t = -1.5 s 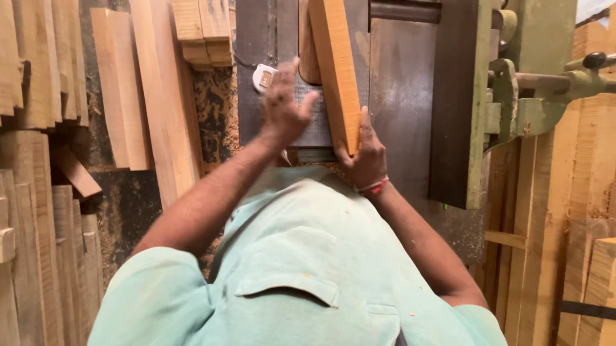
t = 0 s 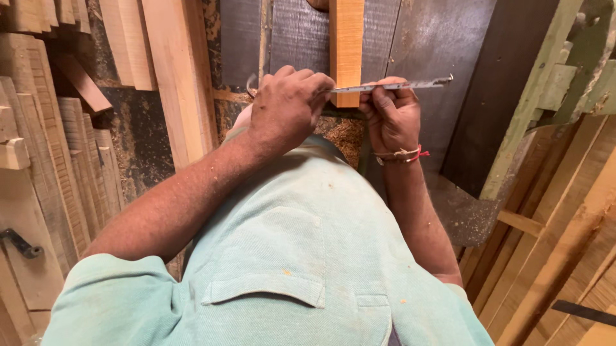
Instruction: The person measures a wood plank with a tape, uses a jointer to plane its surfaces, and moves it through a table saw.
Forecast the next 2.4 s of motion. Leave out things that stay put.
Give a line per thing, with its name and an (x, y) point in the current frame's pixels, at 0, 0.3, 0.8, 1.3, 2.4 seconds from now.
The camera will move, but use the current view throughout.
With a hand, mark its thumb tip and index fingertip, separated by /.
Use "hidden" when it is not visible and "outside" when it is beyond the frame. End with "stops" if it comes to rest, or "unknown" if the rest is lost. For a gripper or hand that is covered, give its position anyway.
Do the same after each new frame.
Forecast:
short golden wood plank: (346, 40) (344, 39) (340, 41) (336, 33) outside
white tape measure: (337, 90) (335, 89) (331, 91) (327, 86) outside
left hand: (328, 91)/(323, 91) (325, 88)/(325, 88) (316, 89)/(323, 88) (315, 87)/(319, 86) (247, 22)/(231, 2)
right hand: (379, 88)/(381, 84) (376, 86)/(377, 81) (371, 88)/(374, 83) (368, 85)/(370, 80) (355, 105)/(346, 66)

